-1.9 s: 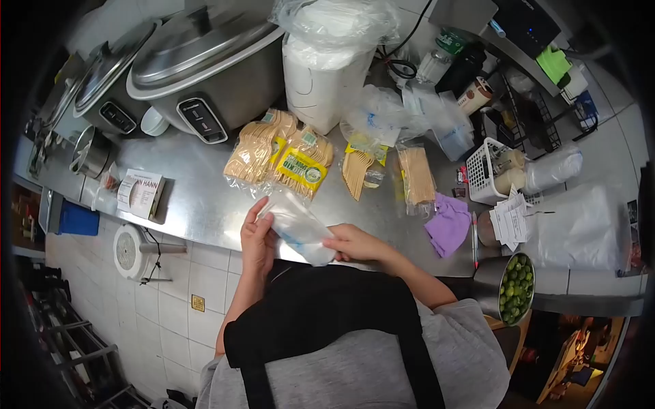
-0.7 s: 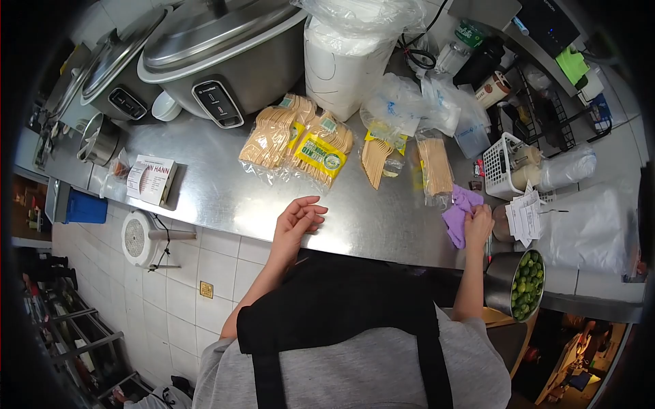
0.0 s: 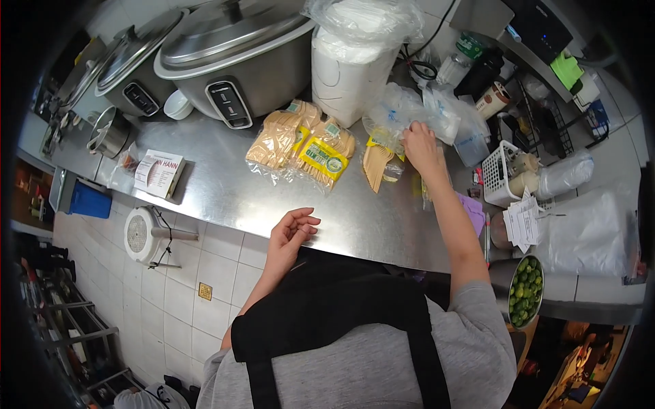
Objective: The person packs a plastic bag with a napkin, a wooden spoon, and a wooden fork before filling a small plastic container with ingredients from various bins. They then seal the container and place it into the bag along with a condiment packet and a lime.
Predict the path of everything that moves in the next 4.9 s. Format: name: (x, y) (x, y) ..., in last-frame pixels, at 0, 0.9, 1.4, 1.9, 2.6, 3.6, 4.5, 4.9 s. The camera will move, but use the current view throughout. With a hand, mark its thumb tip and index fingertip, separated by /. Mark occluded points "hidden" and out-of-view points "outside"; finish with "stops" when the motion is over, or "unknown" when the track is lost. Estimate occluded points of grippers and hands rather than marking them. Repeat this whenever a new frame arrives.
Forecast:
clear plastic bag with blue print: hidden (405, 137) (305, 182) (296, 193) (297, 184) (267, 195) (315, 173) (306, 177)
thin clear plastic bag: hidden hidden (389, 152) (376, 203) (362, 202) (372, 205) (442, 119) (448, 127)
left hand: (308, 225)/(311, 209) (335, 229)/(338, 208) (311, 206)/(325, 204) (302, 200)/(286, 170) (287, 202)/(274, 184) (213, 211)/(216, 170) (312, 233)/(307, 197) (320, 246)/(326, 224)
right hand: (407, 139)/(408, 137) (401, 170)/(408, 168) (342, 193)/(344, 187) (341, 188)/(345, 183) (338, 173)/(353, 180) (386, 205)/(389, 194) (458, 89)/(459, 87) (368, 14)/(370, 11)

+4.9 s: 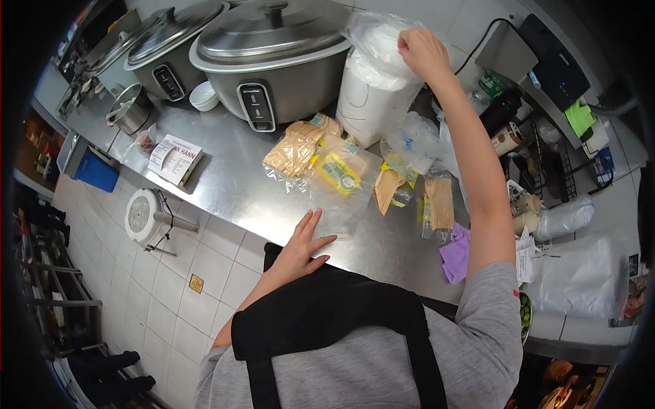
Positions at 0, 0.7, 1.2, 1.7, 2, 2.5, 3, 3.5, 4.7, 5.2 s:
clear plastic bag with blue print: (341, 188) (341, 188) (341, 188) (341, 188) (341, 188) (332, 194) (226, 151) (293, 183) (298, 226) (324, 219)
white paper napkin: hidden (384, 44) (391, 45) (286, 213) (332, 223) (391, 201) (396, 204) (322, 229) (274, 217) (296, 218)
left hand: (324, 258)/(333, 238) (298, 244)/(304, 224) (302, 241)/(309, 224) (295, 215)/(301, 204) (313, 218)/(315, 203) (311, 219)/(327, 209) (213, 183)/(233, 132) (305, 218)/(318, 191) (290, 237)/(294, 230) (280, 233)/(282, 219)
right hand: (404, 44)/(406, 42) (408, 52)/(408, 51) (407, 53)/(411, 53) (320, 241)/(320, 229) (355, 233)/(357, 199) (410, 219)/(406, 200) (412, 222)/(410, 202) (346, 234)/(332, 218) (299, 223)/(288, 214) (379, 238)/(377, 236)

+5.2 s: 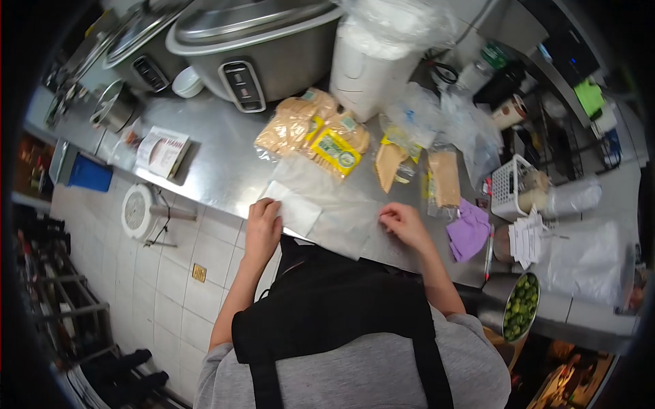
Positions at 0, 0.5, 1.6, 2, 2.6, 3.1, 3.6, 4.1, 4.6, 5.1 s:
wooden fork: hidden hidden (333, 218) (261, 225) (318, 222) (322, 225) (316, 224) (304, 212) (305, 212) (366, 183)
wooden spoon: hidden hidden hidden (390, 168) (399, 192) (324, 200) (323, 210) (300, 204) (301, 208) (363, 179)
left hand: (277, 219)/(278, 204) (289, 221)/(288, 204) (326, 199)/(340, 189) (247, 210)/(270, 196) (308, 200)/(315, 185) (292, 193)/(313, 184) (292, 188)/(308, 174) (278, 170)/(292, 159) (278, 171)/(288, 168) (349, 189)/(333, 161)
right hand: (383, 218)/(381, 215) (442, 203)/(445, 198) (354, 236)/(353, 227) (392, 181)/(400, 180) (394, 218)/(396, 222) (336, 230)/(341, 228) (327, 239)/(326, 244) (319, 236)/(308, 241) (335, 219)/(313, 223) (390, 209)/(381, 203)

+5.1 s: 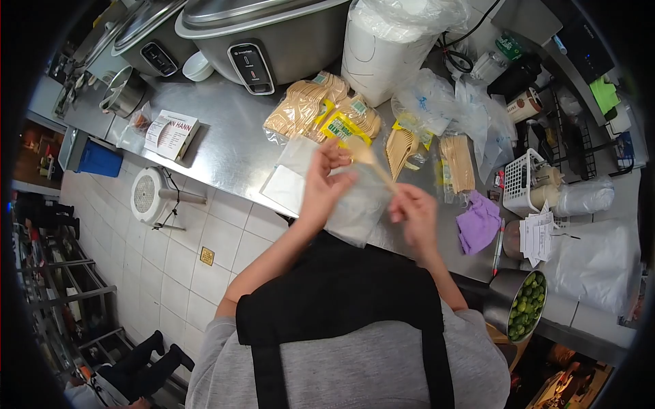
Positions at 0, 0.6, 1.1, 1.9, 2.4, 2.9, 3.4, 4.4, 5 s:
clear plastic bag with blue print: (333, 196) (331, 180) (329, 184) (327, 182) (325, 184) (324, 182) (324, 181) (323, 174) (332, 131)
white paper napkin: (286, 189) (286, 189) (286, 189) (286, 189) (286, 189) (286, 189) (286, 189) (306, 182) (292, 142)
wooden fork: (375, 167) (404, 220) (397, 217) (403, 205) (411, 200) (422, 196) (394, 207) (350, 169) (350, 167)
wooden spoon: (372, 163) (404, 218) (397, 215) (403, 203) (412, 198) (423, 194) (394, 205) (350, 168) (349, 166)
left hand: (356, 171)/(341, 143) (367, 213)/(368, 193) (364, 203)/(357, 189) (366, 206)/(359, 199) (372, 206)/(367, 201) (380, 193)/(386, 185) (373, 185)/(376, 180) (363, 144)/(362, 141) (326, 91)/(323, 96)
right hand: (398, 194)/(390, 188) (429, 233)/(423, 233) (425, 228)/(419, 228) (426, 220)/(419, 220) (435, 218)/(428, 216) (443, 215)/(437, 212) (413, 217)/(408, 217) (372, 175)/(367, 179) (404, 164)/(401, 149)

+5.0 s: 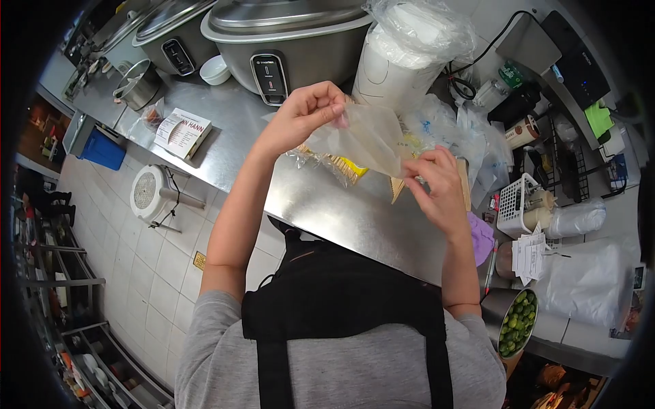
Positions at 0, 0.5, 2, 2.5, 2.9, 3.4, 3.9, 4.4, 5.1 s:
clear plastic bag with blue print: (356, 141) (378, 141) (354, 192) (345, 213) (351, 216) (353, 214) (349, 206) (361, 202) (342, 210)
white paper napkin: (325, 145) (338, 157) (327, 183) (328, 206) (326, 211) (330, 211) (331, 201) (332, 197) (318, 227)
wooden fork: (358, 180) (361, 175) hidden hidden hidden hidden hidden hidden (330, 232)
wooden spoon: (357, 179) (359, 173) hidden hidden hidden hidden hidden hidden (325, 232)
left hand: (345, 108)/(342, 112) (335, 100)/(336, 104) (297, 200)/(301, 205) (301, 217)/(299, 221) (298, 208)/(301, 217) (298, 204)/(301, 215) (286, 192)/(286, 186) (341, 209)/(354, 190) (327, 219)/(327, 221)
right hand: (408, 180)/(407, 166) (448, 162)/(450, 145) (426, 197)/(420, 201) (352, 229)/(351, 220) (401, 209)/(400, 209) (401, 208)/(401, 212) (404, 203)/(406, 209) (414, 196)/(414, 197) (415, 179)/(413, 174)

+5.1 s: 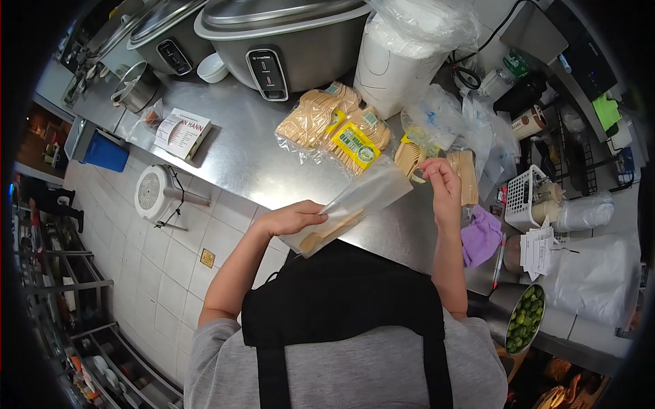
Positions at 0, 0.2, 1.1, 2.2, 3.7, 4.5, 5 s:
clear plastic bag with blue print: (346, 207) (342, 217) (337, 196) (317, 197) (331, 204) (347, 200) (345, 194)
white paper napkin: (320, 226) (320, 233) (314, 221) (315, 184) (327, 192) (344, 184) (343, 177)
left hand: (330, 217)/(331, 218) (332, 225)/(332, 227) (314, 208)/(321, 210) (310, 233)/(317, 216) (312, 196)/(335, 203) (342, 202)/(354, 207) (332, 185)/(333, 208)
right hand: (421, 173)/(419, 168) (382, 183)/(385, 163) (409, 152)/(403, 146) (339, 225)/(337, 219) (346, 209)/(346, 215) (352, 194)/(349, 186) (438, 147)/(435, 149)

